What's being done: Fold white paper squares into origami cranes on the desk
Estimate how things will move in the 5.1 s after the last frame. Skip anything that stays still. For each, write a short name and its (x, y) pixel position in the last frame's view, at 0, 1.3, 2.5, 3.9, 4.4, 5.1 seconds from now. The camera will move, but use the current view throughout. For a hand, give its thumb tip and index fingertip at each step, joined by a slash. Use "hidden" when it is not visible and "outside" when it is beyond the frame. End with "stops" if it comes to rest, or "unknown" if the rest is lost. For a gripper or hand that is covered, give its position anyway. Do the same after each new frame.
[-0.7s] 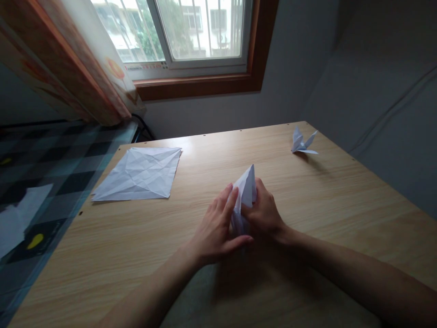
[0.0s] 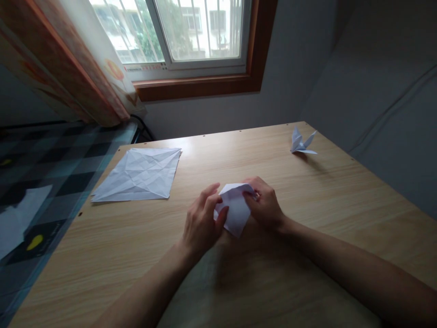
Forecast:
partly folded white origami paper: (234, 206) (227, 208) (229, 199) (229, 201) stops
left hand: (224, 209)/(222, 203) (226, 223)/(221, 193) (226, 218)/(225, 215) (216, 204)/(221, 204) (226, 216)/(225, 201) (228, 224)/(226, 204)
right hand: (246, 192)/(240, 191) (231, 234)/(230, 198) (244, 202)/(238, 203) (237, 219)/(236, 214) (255, 193)/(240, 189) (255, 204)/(243, 203)

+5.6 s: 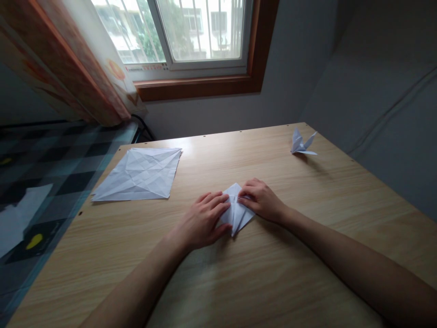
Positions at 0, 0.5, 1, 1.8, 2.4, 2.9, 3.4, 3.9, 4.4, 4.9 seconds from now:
partly folded white origami paper: (235, 208) (235, 208) (236, 206) (228, 203) (227, 206) (226, 206) (225, 207) (228, 210) (233, 211) (233, 212)
left hand: (230, 227)/(231, 208) (236, 230)/(234, 209) (235, 227)/(240, 208) (225, 219)/(226, 197) (217, 205)/(219, 210) (216, 207)/(220, 198) (216, 202)/(211, 193) (224, 213)/(226, 206) (232, 230)/(231, 207) (233, 235)/(235, 212)
right hand: (239, 199)/(240, 201) (238, 200)/(239, 201) (249, 187)/(246, 187) (236, 213)/(228, 192) (240, 210)/(234, 213) (235, 224)/(235, 215) (235, 230)/(232, 217) (236, 212)/(229, 199) (237, 203)/(239, 207) (240, 197)/(240, 197)

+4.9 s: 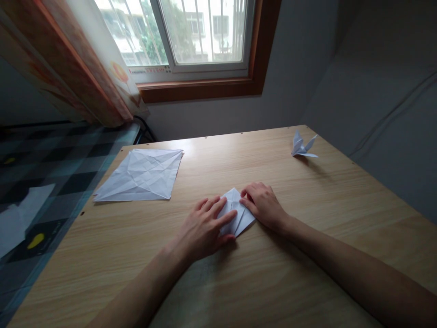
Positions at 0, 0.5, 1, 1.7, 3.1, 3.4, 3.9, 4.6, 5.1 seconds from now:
partly folded white origami paper: (234, 213) (232, 207) (231, 206) (229, 203) (228, 204) (228, 203) (228, 204) (226, 204) (230, 205)
left hand: (234, 237)/(236, 214) (234, 228)/(236, 207) (233, 229)/(235, 208) (222, 216)/(223, 195) (228, 221)/(216, 218) (228, 222)/(217, 218) (231, 226)/(222, 213) (213, 208)/(211, 215) (220, 216)/(221, 211)
right hand: (241, 199)/(241, 199) (240, 206)/(243, 209) (236, 221)/(239, 224) (242, 211)/(230, 190) (248, 209)/(237, 196) (244, 206)/(238, 201) (242, 203)/(242, 211) (230, 226)/(229, 219) (225, 234)/(219, 218)

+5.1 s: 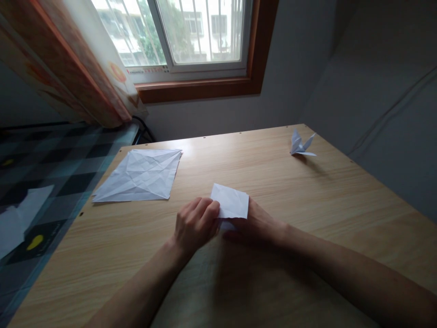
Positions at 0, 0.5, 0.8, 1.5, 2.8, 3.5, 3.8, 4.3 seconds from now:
partly folded white origami paper: (228, 204) (233, 201) (230, 200) (227, 203) (223, 204) (229, 195) stops
left hand: (218, 215)/(219, 210) (218, 217)/(228, 216) (221, 213)/(226, 208) (224, 212)/(223, 207) (215, 200)/(212, 183) (229, 219)/(230, 214) (230, 220)/(234, 211) (230, 228)/(240, 215)
right hand: (224, 233)/(218, 217) (233, 225)/(223, 212) (235, 227)/(226, 213) (237, 224)/(236, 218) (235, 223)/(240, 225) (246, 197)/(241, 196) (246, 200)/(238, 201) (241, 198)/(238, 202)

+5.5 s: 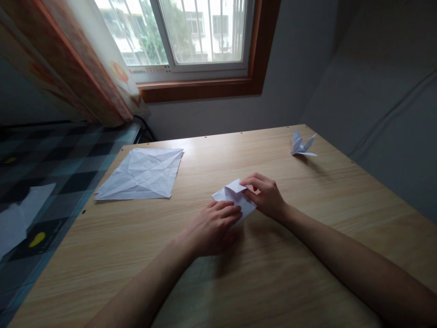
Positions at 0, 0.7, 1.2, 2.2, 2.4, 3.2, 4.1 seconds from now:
partly folded white origami paper: (234, 199) (233, 214) (232, 215) (232, 218) (233, 217) (229, 207) (225, 196)
left hand: (235, 235)/(244, 219) (223, 207)/(227, 209) (219, 201)/(221, 192) (229, 221)/(220, 213) (228, 220)/(220, 211) (219, 205)/(213, 211) (210, 190)/(209, 194)
right hand: (244, 189)/(240, 188) (242, 203)/(236, 202) (242, 202)/(233, 182) (231, 240)/(236, 211) (231, 224)/(235, 202) (234, 210)/(236, 196) (239, 199)/(239, 202)

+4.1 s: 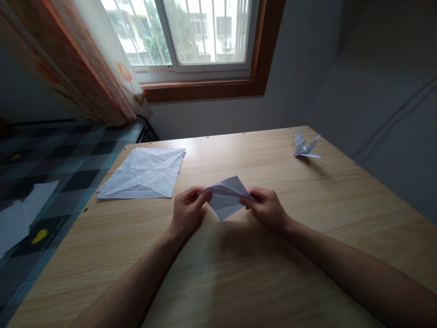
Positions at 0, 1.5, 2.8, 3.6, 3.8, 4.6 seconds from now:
partly folded white origami paper: (227, 197) (235, 199) (226, 196) (228, 196) (228, 196) (231, 201)
left hand: (212, 191)/(211, 194) (227, 215)/(228, 199) (229, 220)/(227, 216) (219, 205)/(221, 200) (219, 205)/(223, 204) (221, 207)/(221, 205)
right hand: (241, 200)/(241, 202) (240, 212)/(242, 185) (239, 207)/(242, 212) (238, 204)/(239, 202) (239, 205)/(236, 205) (235, 235)/(231, 231)

